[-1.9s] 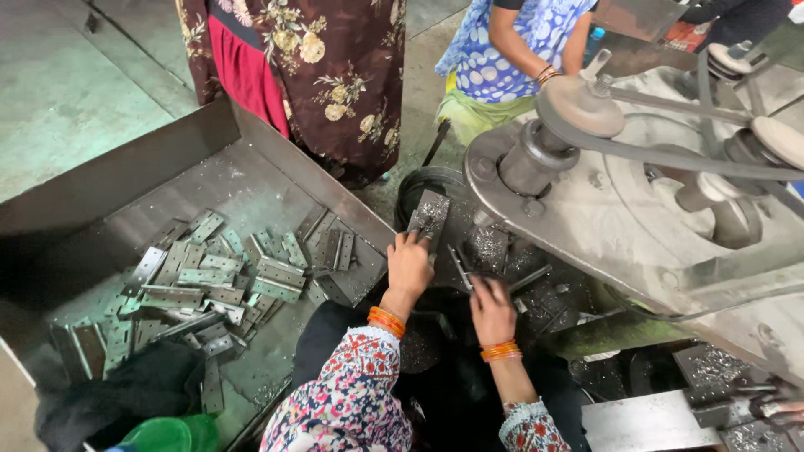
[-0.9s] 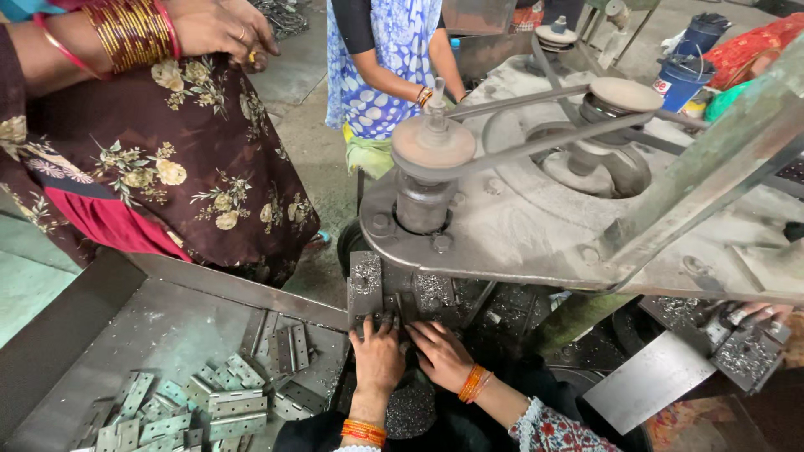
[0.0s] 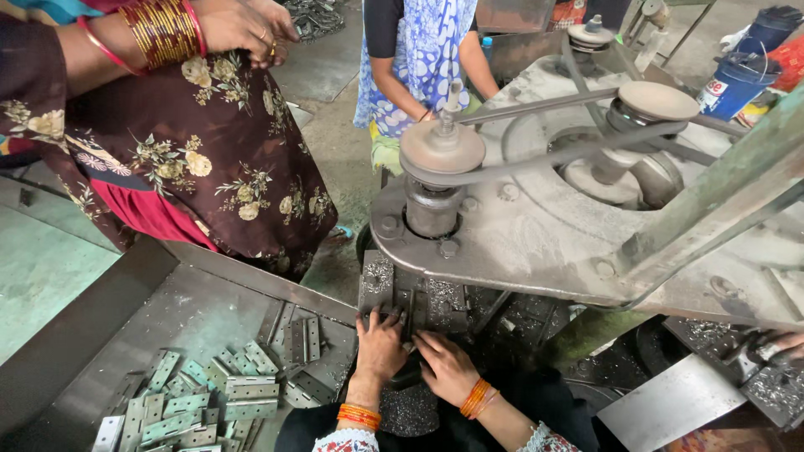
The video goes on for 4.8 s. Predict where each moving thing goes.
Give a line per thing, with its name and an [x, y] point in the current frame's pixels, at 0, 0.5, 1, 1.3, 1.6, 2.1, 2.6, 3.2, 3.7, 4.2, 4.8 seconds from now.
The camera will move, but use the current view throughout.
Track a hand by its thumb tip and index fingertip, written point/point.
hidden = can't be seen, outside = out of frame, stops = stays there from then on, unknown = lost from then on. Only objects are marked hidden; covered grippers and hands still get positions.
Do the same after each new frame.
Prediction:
steel hinge with holes: [408, 314] [410, 310] [407, 305] [404, 304] [401, 302] [387, 300] [386, 297] [383, 288] [387, 275] [382, 269] [391, 281]
dark machine lever handle: hidden hidden hidden hidden hidden [434, 408] [439, 426] [437, 429] [439, 432] [435, 421] [449, 408]
left hand: [408, 348]/[401, 319] [410, 341]/[405, 316] [409, 336]/[405, 319] [407, 329]/[405, 317] [408, 327]/[406, 315] [404, 321]/[401, 310] [402, 316]/[401, 302] [406, 303]/[403, 293] [408, 297]/[405, 290] [409, 295]/[405, 288] [361, 302]/[348, 286]
right hand: [424, 367]/[417, 336] [420, 423]/[380, 365] [437, 418]/[374, 366] [439, 433]/[372, 377] [412, 451]/[385, 384] [451, 436]/[458, 386] outside/[457, 403] outside/[461, 411] outside/[459, 407] [456, 451]/[457, 396] [467, 432]/[463, 389]

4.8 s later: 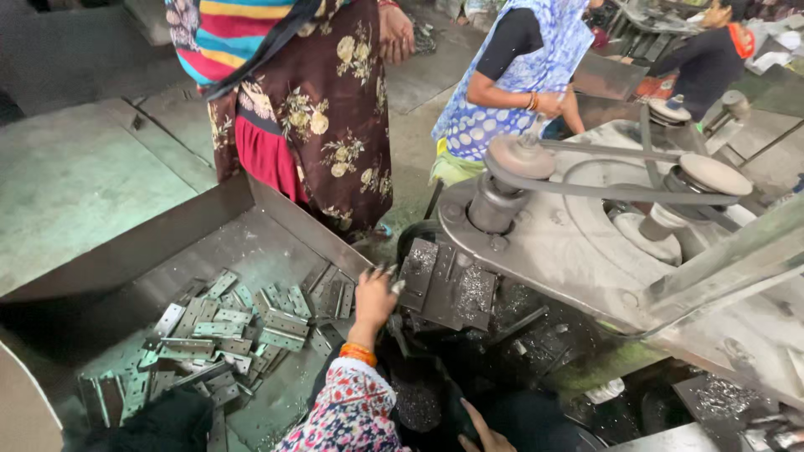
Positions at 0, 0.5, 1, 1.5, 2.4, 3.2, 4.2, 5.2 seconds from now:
steel hinge with holes: [330, 335] [327, 326] [283, 382] [280, 371] [274, 352] [431, 293] [431, 282] [433, 278]
dark machine lever handle: [455, 402] [456, 395] [464, 414] [464, 414] [448, 383] [445, 394] [440, 417] [445, 403]
left hand: [402, 284]/[394, 267] [346, 333]/[346, 328] [298, 390]/[298, 379] [298, 372]/[270, 351] [291, 354]/[253, 351] [441, 332]/[447, 308] [429, 309]/[430, 292] [429, 301]/[429, 289]
right hand: [461, 435]/[467, 396] [439, 401]/[444, 371] [483, 379]/[493, 333] [581, 339]/[716, 303] [448, 420]/[449, 372] [440, 431]/[438, 389] [437, 450]/[457, 410] [441, 408]/[455, 369]

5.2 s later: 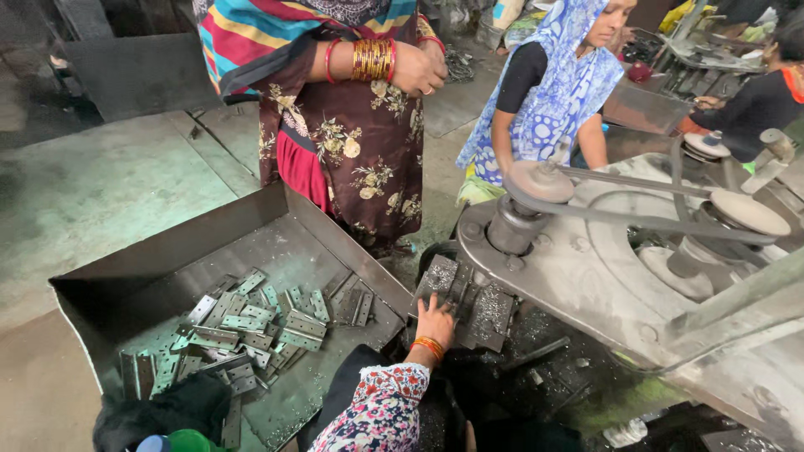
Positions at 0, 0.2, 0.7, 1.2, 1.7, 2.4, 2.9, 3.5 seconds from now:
steel hinge with holes: [455, 299] [457, 295] [460, 294] [462, 289] [460, 299] [459, 286] [466, 282] [466, 276]
dark machine lever handle: [457, 427] [460, 425] [469, 401] [459, 413] [466, 416] [467, 398] [466, 415] [462, 419]
left hand: [449, 322]/[450, 310] [451, 318]/[453, 306] [453, 322]/[450, 318] [454, 321]/[452, 311] [449, 332]/[452, 314] [452, 316]/[455, 300] [454, 312]/[455, 301] [458, 304]/[457, 295]
right hand: [453, 433]/[470, 394] [461, 438]/[478, 399] [458, 412]/[471, 377] [460, 411]/[471, 376] [461, 438]/[478, 400] [463, 429]/[479, 392] [460, 445]/[476, 400] [458, 449]/[475, 404]

